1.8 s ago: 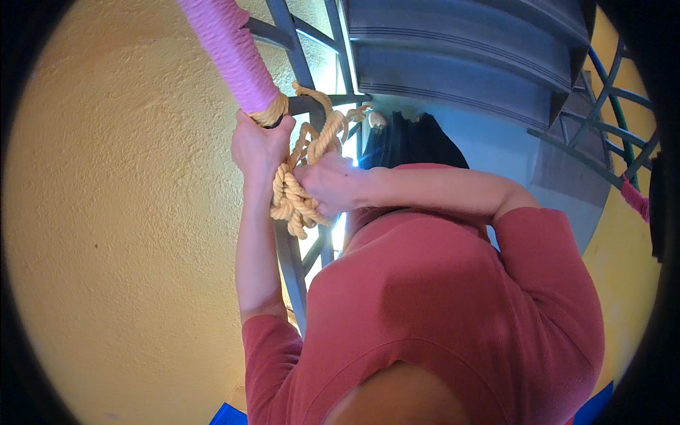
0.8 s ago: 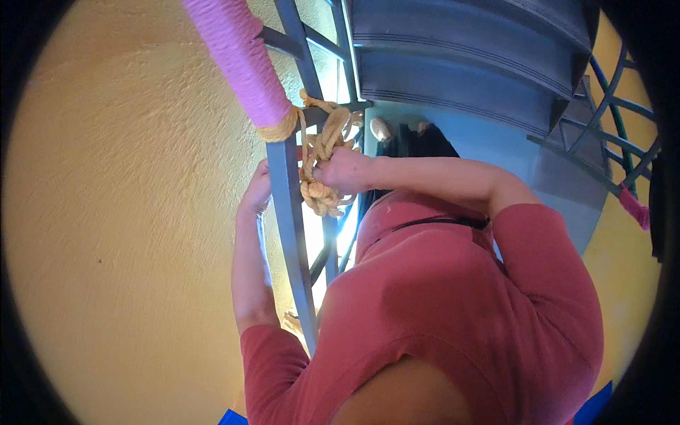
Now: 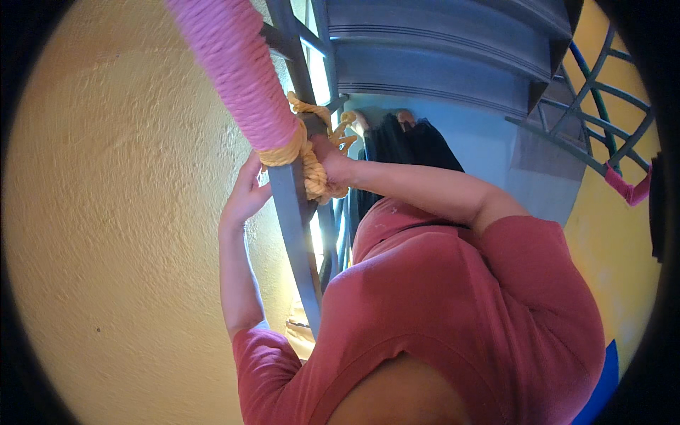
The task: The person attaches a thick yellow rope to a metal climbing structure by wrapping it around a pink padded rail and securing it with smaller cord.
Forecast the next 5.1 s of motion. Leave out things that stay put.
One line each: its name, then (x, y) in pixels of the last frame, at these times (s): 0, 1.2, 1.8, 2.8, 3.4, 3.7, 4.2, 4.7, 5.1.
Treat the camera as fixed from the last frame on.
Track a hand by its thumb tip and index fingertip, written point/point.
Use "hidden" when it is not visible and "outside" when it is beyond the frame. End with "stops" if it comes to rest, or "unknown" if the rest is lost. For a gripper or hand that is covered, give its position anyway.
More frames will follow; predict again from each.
bundle of thick yellow rope: (319, 170) (270, 197) (294, 181) (254, 141) (242, 166) (237, 181) (240, 242) (323, 224) (410, 189)
left hand: (286, 179)/(276, 139) (285, 201)/(273, 168) (299, 197)/(291, 167) (249, 155)/(248, 133) (232, 173)/(241, 144) (227, 191)/(230, 161) (227, 232)/(228, 206) (203, 207)/(269, 179) (327, 178)/(328, 160)
right hand: (292, 157)/(289, 158) (311, 183)/(298, 174) (311, 107)/(309, 107) (331, 90)/(334, 87) (355, 124)/(344, 123) (414, 112)/(398, 103) (277, 213)/(254, 216) (367, 257)/(320, 228) (451, 207)/(433, 205)

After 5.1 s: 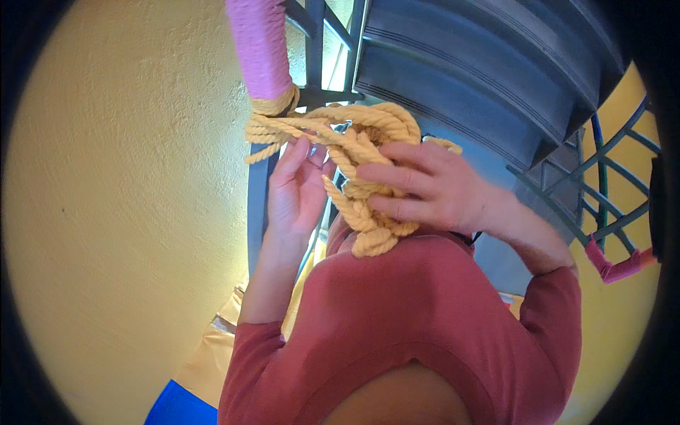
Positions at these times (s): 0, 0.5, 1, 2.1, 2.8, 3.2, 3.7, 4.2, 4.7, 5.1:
bundle of thick yellow rope: (372, 170) (392, 192) (391, 186) (390, 174) (366, 190) (361, 171) (345, 148) (350, 148) (347, 158) (339, 160)
left hand: (301, 140)/(308, 126) (354, 160)/(361, 160) (334, 153)/(354, 162) (368, 146)/(377, 163) (343, 153)/(359, 176) (327, 125)/(336, 132) (291, 107)/(322, 114) (301, 108)/(325, 110) (277, 124)/(320, 127) (271, 124)/(310, 128)
right hand: (406, 200)/(387, 188) (363, 127)/(360, 90) (392, 55)/(378, 61) (304, 117)/(305, 135) (303, 127)/(306, 137) (300, 112)/(307, 102) (303, 99)/(307, 84) (304, 97)/(310, 82) (301, 100)/(307, 90) (297, 98)/(303, 92)

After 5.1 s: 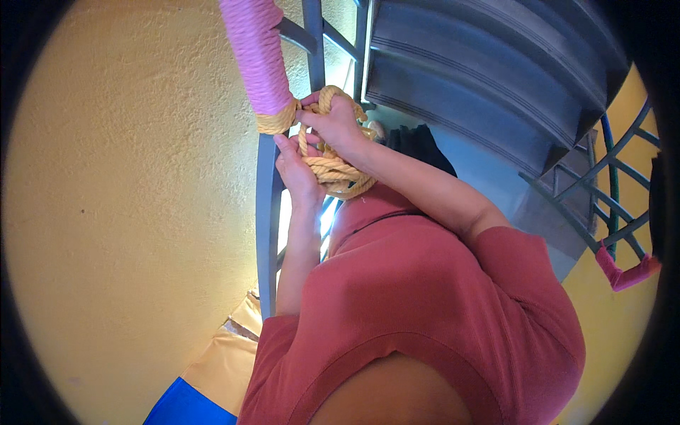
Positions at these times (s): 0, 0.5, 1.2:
left hand: (274, 136)/(312, 139) (278, 133)/(315, 137) (354, 176)/(324, 152)
right hand: (299, 112)/(306, 105) (298, 112)/(304, 106) (317, 122)/(319, 109)

